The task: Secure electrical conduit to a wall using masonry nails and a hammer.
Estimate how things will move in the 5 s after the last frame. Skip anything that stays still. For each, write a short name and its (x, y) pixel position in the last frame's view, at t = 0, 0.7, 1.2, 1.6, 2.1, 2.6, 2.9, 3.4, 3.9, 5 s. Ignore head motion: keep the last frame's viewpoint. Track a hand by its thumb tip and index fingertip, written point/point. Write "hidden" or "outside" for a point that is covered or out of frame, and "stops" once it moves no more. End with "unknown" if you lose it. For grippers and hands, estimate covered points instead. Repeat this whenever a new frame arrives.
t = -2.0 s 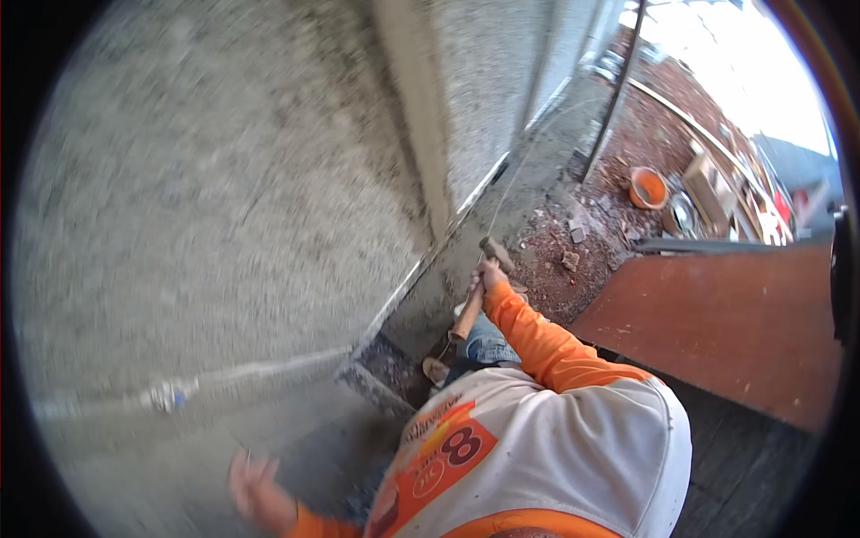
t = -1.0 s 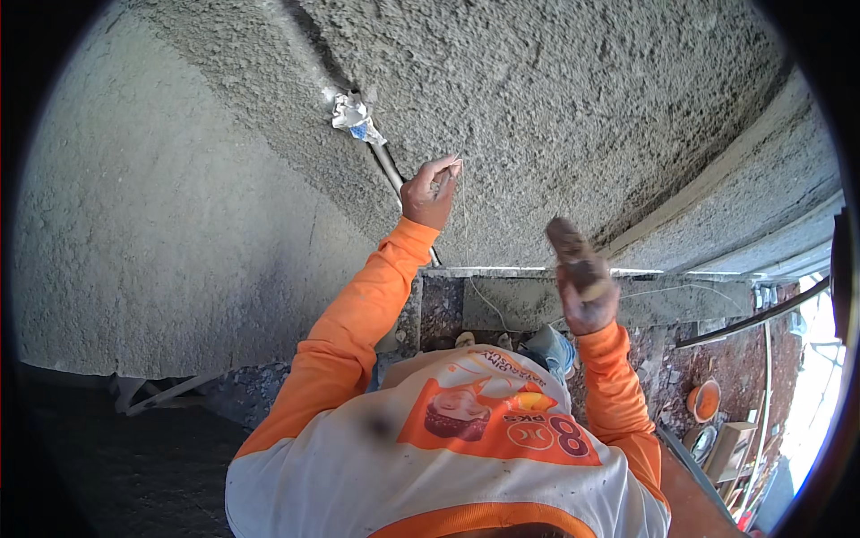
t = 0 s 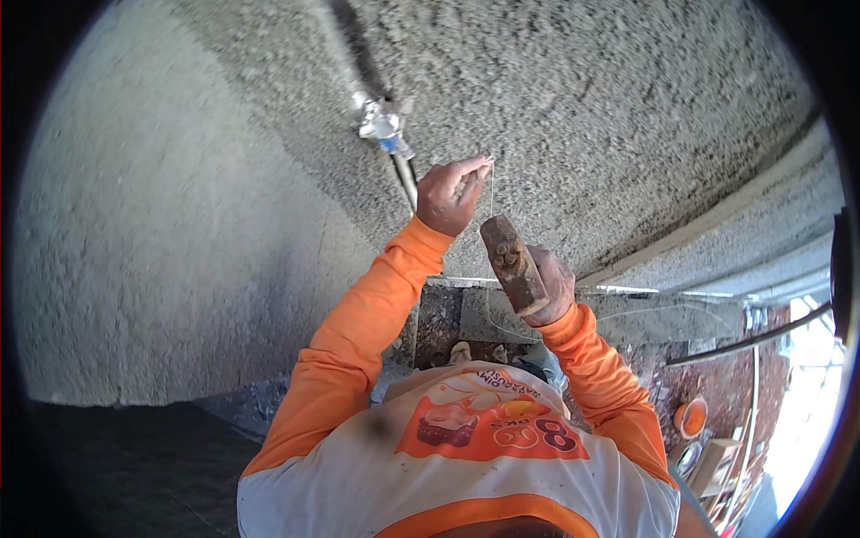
small sledge hammer with wooden handle: (517, 270) (509, 232) (487, 243) (512, 283) (525, 334) (503, 325) (501, 326) (482, 315) (473, 312) (470, 296)
masonry nail: (489, 160) (488, 151) (483, 196) (480, 223) (446, 275) (447, 274) (447, 273) (457, 257) stops
thin white string line: (489, 303) (525, 304) (591, 311) (635, 316) (610, 320) (607, 305) (570, 306) (549, 308) (565, 298) (577, 288)
left hand: (484, 173)/(480, 162) (479, 156)/(481, 145) (460, 152)/(463, 144) (470, 227)/(473, 218) (440, 270)/(438, 265) (446, 272)/(449, 275) (445, 272)/(448, 276) (457, 256)/(458, 258) stops
right hand: (500, 286)/(522, 254) (509, 231)/(515, 218) (491, 253)/(499, 240) (512, 293)/(524, 279) (524, 342)/(535, 334) (511, 338)/(518, 325) (497, 333)/(500, 319) (483, 320)/(490, 315) (473, 317)/(469, 318) (470, 304)/(468, 301)

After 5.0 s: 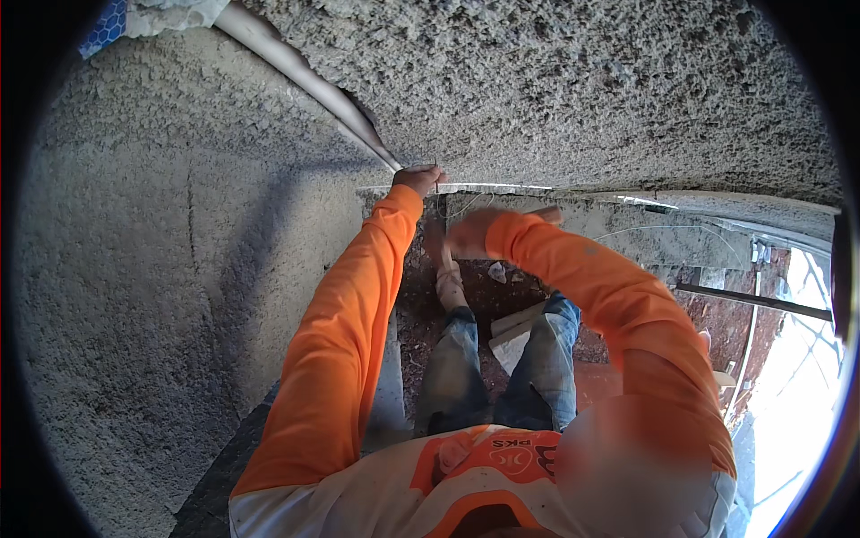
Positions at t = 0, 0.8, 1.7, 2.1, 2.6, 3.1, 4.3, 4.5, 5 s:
small sledge hammer with wooden handle: (460, 237) (471, 241) (466, 200) (598, 320) (605, 430) (640, 422) (762, 375) (777, 363) (802, 305)
thin white string line: (618, 231) (644, 229) (644, 229) (589, 254) (659, 266) (743, 278) (761, 256) (774, 266) (799, 284)
left hand: (439, 163)/(443, 168) (427, 166)/(432, 166) (400, 329)/(404, 330) (442, 193)/(428, 186) (424, 163)/(408, 169) (657, 234)/(650, 233) (748, 230)/(743, 228) (767, 245)/(763, 246) (810, 290)/(806, 293)
right hand: (460, 250)/(458, 243) (474, 252)/(473, 242) (469, 216)/(468, 207) (588, 332)/(597, 326) (600, 433)/(599, 430) (639, 420)/(633, 422) (762, 369)/(759, 373) (779, 351)/(777, 353) (808, 300)/(807, 290)

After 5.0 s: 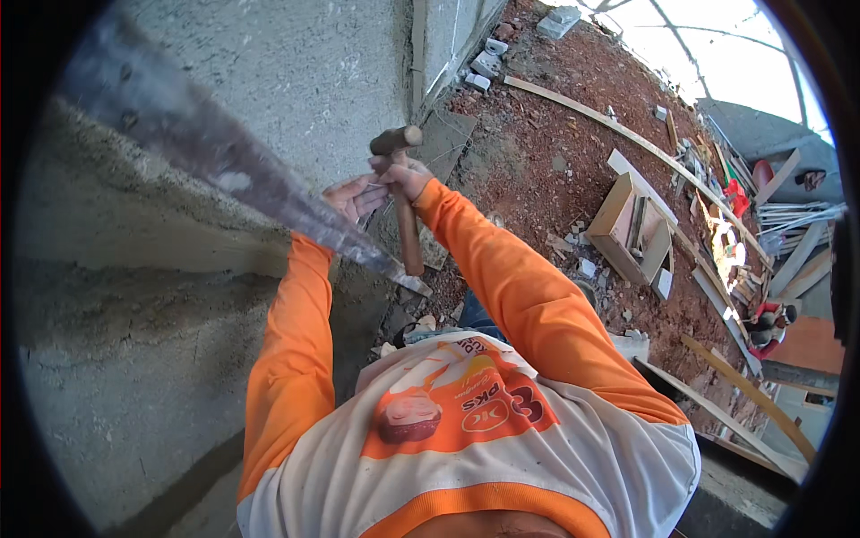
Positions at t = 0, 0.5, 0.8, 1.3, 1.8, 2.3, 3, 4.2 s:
small sledge hammer with wooden handle: (402, 192) (483, 76) (528, 25) outside outside outside outside hidden
thin white string line: (372, 186) (508, 45) (508, 42) outside outside outside outside outside
left hand: (359, 178)/(377, 176) (312, 297)/(321, 297) (461, 228)/(459, 238) outside/(524, 5) outside outside outside outside
right hand: (389, 174)/(378, 164) (468, 70)/(463, 71) (513, 17)/(511, 17) outside outside outside outside (542, 0)/(543, 2)

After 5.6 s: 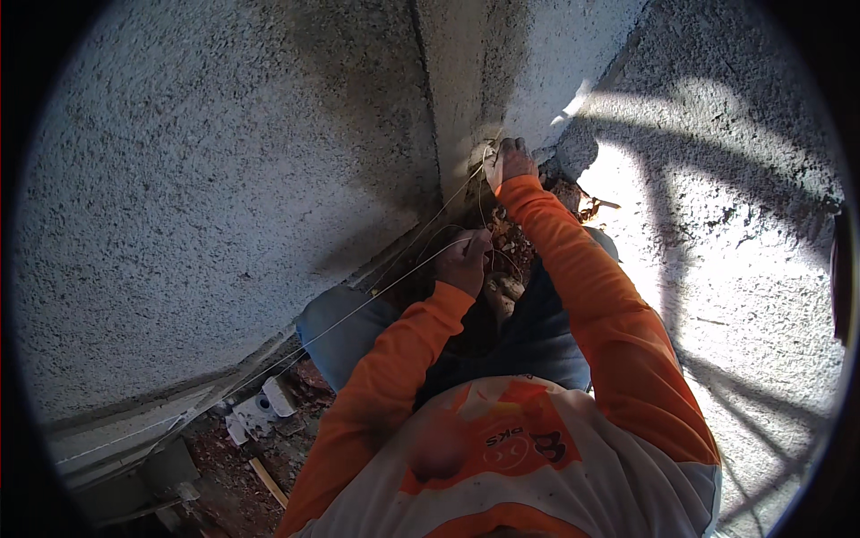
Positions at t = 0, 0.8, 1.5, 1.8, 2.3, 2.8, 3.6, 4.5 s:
thin white string line: (390, 286) (396, 279) (388, 283) (393, 285) (393, 286) (395, 284) (400, 290) (410, 300)
left hand: (485, 233)/(490, 240) (480, 233)/(485, 241) (477, 236)/(482, 243) (479, 235)/(484, 242) (478, 235)/(483, 243) (479, 236)/(484, 244) (487, 236)/(491, 247) (503, 258)/(502, 266)
right hand: (492, 156)/(506, 142) (492, 158)/(507, 148) (490, 164)/(506, 137) (497, 167)/(508, 150) (492, 158)/(503, 152) (494, 160)/(506, 152) (510, 146)/(517, 134) (531, 189)/(531, 185)

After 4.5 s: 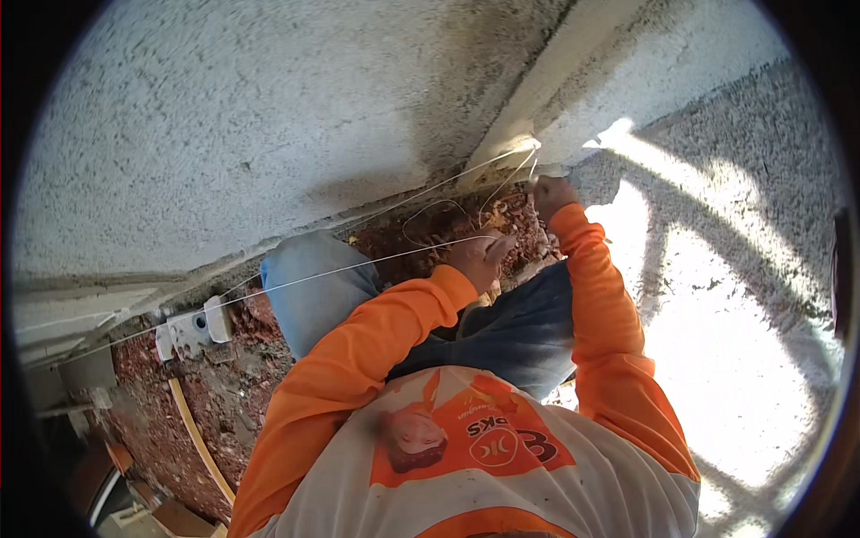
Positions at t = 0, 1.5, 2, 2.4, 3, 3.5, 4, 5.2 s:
thin white string line: (396, 256) (390, 250) (390, 251) (388, 250) (390, 247) (230, 222) (229, 188) (356, 166)
left hand: (511, 243)/(504, 251) (500, 242)/(496, 247) (497, 242)/(494, 247) (498, 240)/(491, 246) (501, 235)/(496, 243) (521, 220)/(514, 225) (499, 233)/(488, 243) (501, 248)/(497, 244)
right hand: (548, 193)/(548, 190) (537, 185)/(542, 183) (535, 138)/(538, 137) (534, 160)/(543, 155) (526, 160)/(527, 160) (506, 156)/(502, 162) (552, 120)/(550, 121) (547, 131)/(546, 133)

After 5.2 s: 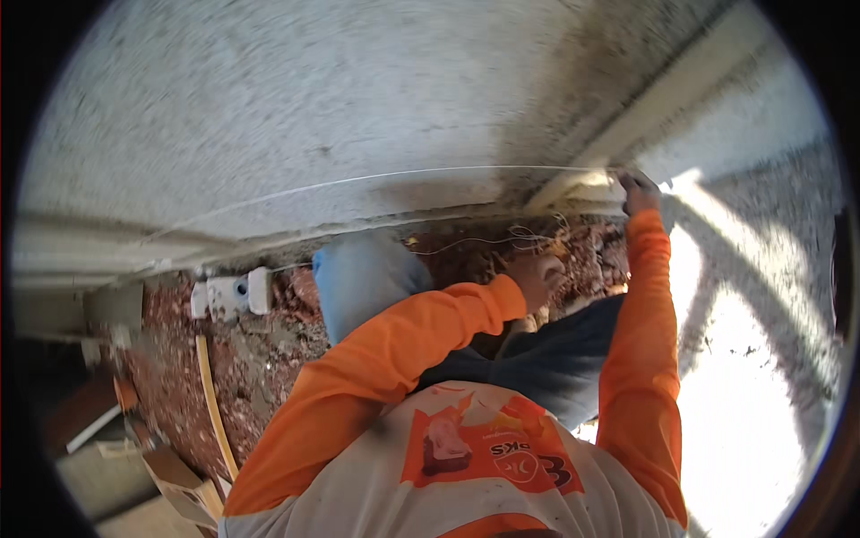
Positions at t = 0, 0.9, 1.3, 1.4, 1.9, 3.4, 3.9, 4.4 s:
thin white string line: (430, 169) (438, 178) (445, 177) (447, 176) (433, 178) (457, 167) (472, 172) (455, 175)
left hand: (562, 279)/(558, 275) (563, 285)/(560, 274) (563, 285)/(562, 276) (564, 285)/(564, 276) (559, 265)/(556, 258) (581, 165)/(577, 173) (590, 180)/(589, 187) (589, 180)/(592, 179)
right hand: (622, 169)/(621, 171) (599, 187)/(597, 186) (578, 184)/(584, 173) (587, 181)/(589, 176) (593, 182)/(591, 185) (589, 208)/(589, 206) (603, 184)/(601, 176) (603, 182)/(603, 172)

